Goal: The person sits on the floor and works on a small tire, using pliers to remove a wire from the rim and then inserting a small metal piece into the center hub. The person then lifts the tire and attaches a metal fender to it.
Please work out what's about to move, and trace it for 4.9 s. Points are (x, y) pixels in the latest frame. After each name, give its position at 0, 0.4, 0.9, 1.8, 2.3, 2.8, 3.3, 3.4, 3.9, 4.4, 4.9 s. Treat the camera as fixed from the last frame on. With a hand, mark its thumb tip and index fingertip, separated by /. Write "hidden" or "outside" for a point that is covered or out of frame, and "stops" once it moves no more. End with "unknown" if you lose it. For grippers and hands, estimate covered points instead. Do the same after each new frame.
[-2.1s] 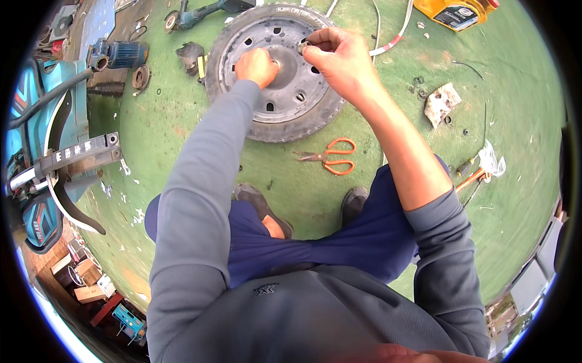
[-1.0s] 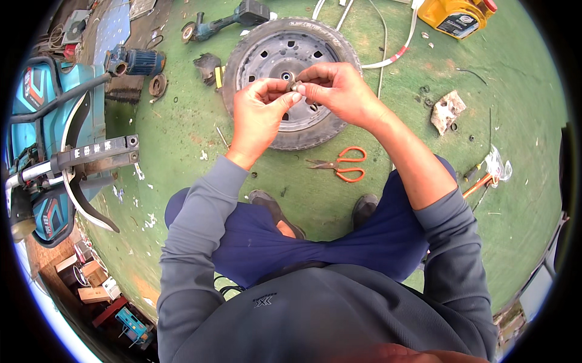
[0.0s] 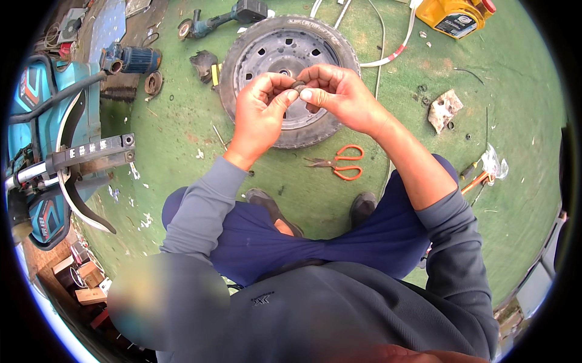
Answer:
small metal ring-shaped bushing: (298, 87) (303, 94) (301, 91) (302, 91) (302, 87) (303, 80) (301, 83) (302, 81) (299, 82) (304, 73) (302, 81)
left hand: (295, 92)/(293, 84) (303, 102)/(298, 92) (308, 98)/(299, 98) (304, 97)/(292, 98) (300, 90)/(294, 91) (295, 79)/(297, 71) (293, 82)/(298, 76) (294, 83)/(299, 77) (290, 83)/(296, 73) (290, 80)/(297, 69) (302, 88)/(303, 73)
right hand: (302, 93)/(296, 82) (307, 95)/(302, 96) (307, 87)/(305, 97) (306, 84)/(303, 92) (306, 79)/(305, 83) (303, 87)/(310, 70) (305, 90)/(304, 78) (306, 89)/(305, 77) (304, 86)/(301, 75) (310, 76)/(309, 65) (307, 85)/(306, 76)

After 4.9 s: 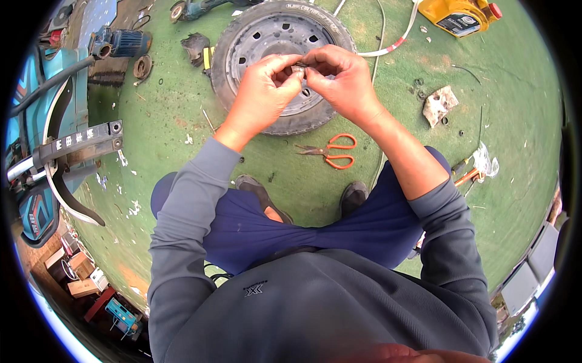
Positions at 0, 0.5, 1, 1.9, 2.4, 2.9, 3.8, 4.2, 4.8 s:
left hand: (300, 75)/(301, 59) (301, 72)/(303, 62) (290, 64)/(294, 55) (294, 65)/(296, 57) (288, 66)/(293, 60) (289, 57)/(291, 52) (287, 62)/(297, 61) (290, 60)/(295, 53) (285, 61)/(294, 59)
right hand: (306, 72)/(305, 62) (302, 74)/(305, 60) (306, 67)/(306, 60) (302, 68)/(297, 69) (305, 66)/(296, 72) (305, 62)/(296, 63) (302, 67)/(298, 64) (301, 60)/(300, 63) (300, 64)/(295, 65)

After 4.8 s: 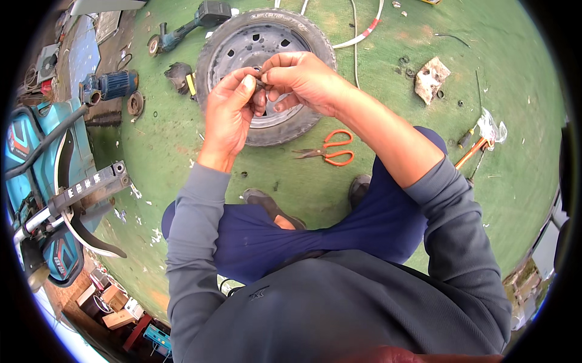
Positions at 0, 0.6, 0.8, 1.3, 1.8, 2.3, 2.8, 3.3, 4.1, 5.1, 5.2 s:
small metal ring-shaped bushing: (259, 82) (252, 82) (254, 82) (251, 82) (255, 82) (261, 81) (261, 86) (257, 87) (251, 82) (254, 95) (256, 96)
left hand: (249, 78)/(258, 73) (244, 77)/(255, 75) (245, 76)/(257, 75) (237, 79)/(247, 83) (239, 79)/(246, 82) (248, 76)/(251, 76) (250, 77)/(254, 79) (246, 81)/(250, 82) (241, 79)/(243, 78) (243, 80)/(250, 81) (244, 79)/(250, 81)
right hand: (264, 76)/(261, 79) (263, 95)/(266, 83) (263, 95)/(267, 83) (260, 91)/(262, 87) (256, 89)/(266, 89) (261, 88)/(273, 88) (261, 85)/(272, 87) (258, 88)/(270, 90) (260, 85)/(258, 80) (257, 97)/(258, 86) (256, 96)/(256, 87)

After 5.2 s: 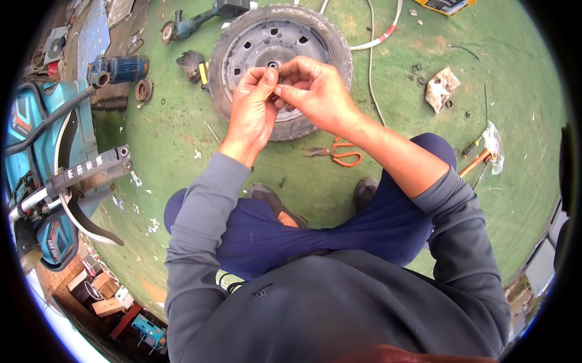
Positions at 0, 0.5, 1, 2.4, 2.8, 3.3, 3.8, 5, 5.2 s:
small metal ring-shaped bushing: (276, 88) (273, 104) (269, 98) (265, 98) (267, 97) (268, 85) (262, 66) (267, 66) (271, 66)
left hand: (266, 70)/(271, 73) (269, 83)/(270, 88) (258, 95)/(270, 94) (263, 102)/(264, 91) (264, 99)/(265, 89) (275, 90)/(272, 77) (266, 72)/(261, 60) (264, 71)/(265, 61) (260, 71)/(267, 65)
right hand: (277, 89)/(277, 79) (276, 103)/(278, 93) (271, 102)/(274, 96) (271, 103)/(269, 92) (272, 101)/(271, 92) (284, 102)/(283, 92) (299, 165)/(287, 147) (302, 166)/(289, 145) (297, 163)/(285, 146)

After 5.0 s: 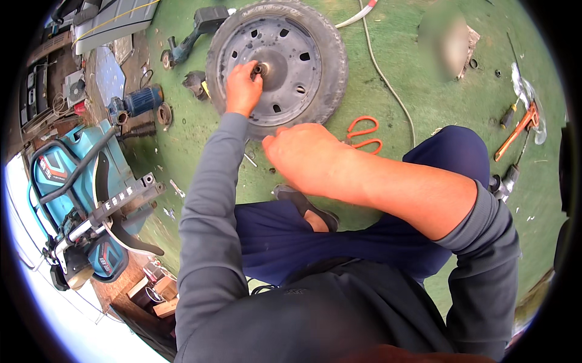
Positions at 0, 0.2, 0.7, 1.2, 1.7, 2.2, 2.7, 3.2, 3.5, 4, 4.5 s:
small metal ring-shaped bushing: (259, 69) (262, 69) (264, 68) (271, 63) (272, 63) (272, 62) (271, 65) (273, 62) stops
left hand: (258, 75)/(257, 64) (254, 76)/(259, 69) (257, 73)/(263, 66) (263, 71)/(266, 73) (268, 67)/(269, 68) (265, 63)/(267, 65) stops
right hand: (299, 171)/(283, 152) (294, 169)/(279, 153) (295, 156)/(292, 143) (285, 73)/(284, 62) (272, 67)/(268, 60) (275, 67)/(268, 60) (272, 67)/(269, 61) (272, 67)/(274, 61) stops

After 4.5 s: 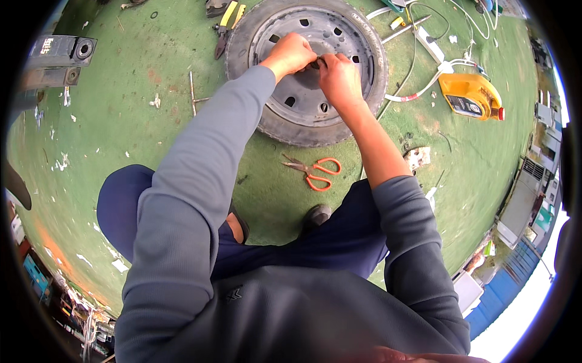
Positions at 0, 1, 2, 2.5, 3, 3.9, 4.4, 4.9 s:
small metal ring-shaped bushing: (317, 61) (319, 62) (302, 56) (299, 54) (302, 56) (310, 63) stops
left hand: (314, 57)/(310, 60) (316, 62)/(313, 58) (301, 58)/(300, 58) (302, 62)/(299, 55) (303, 61)/(302, 57) (310, 69)/(302, 61) (309, 67)/(302, 60) (309, 64)/(304, 60)
right hand: (321, 64)/(324, 65) (322, 86)/(330, 78) (332, 150)/(339, 147) (337, 150)/(344, 145) (340, 140)/(348, 137) (317, 71)/(313, 74) stops

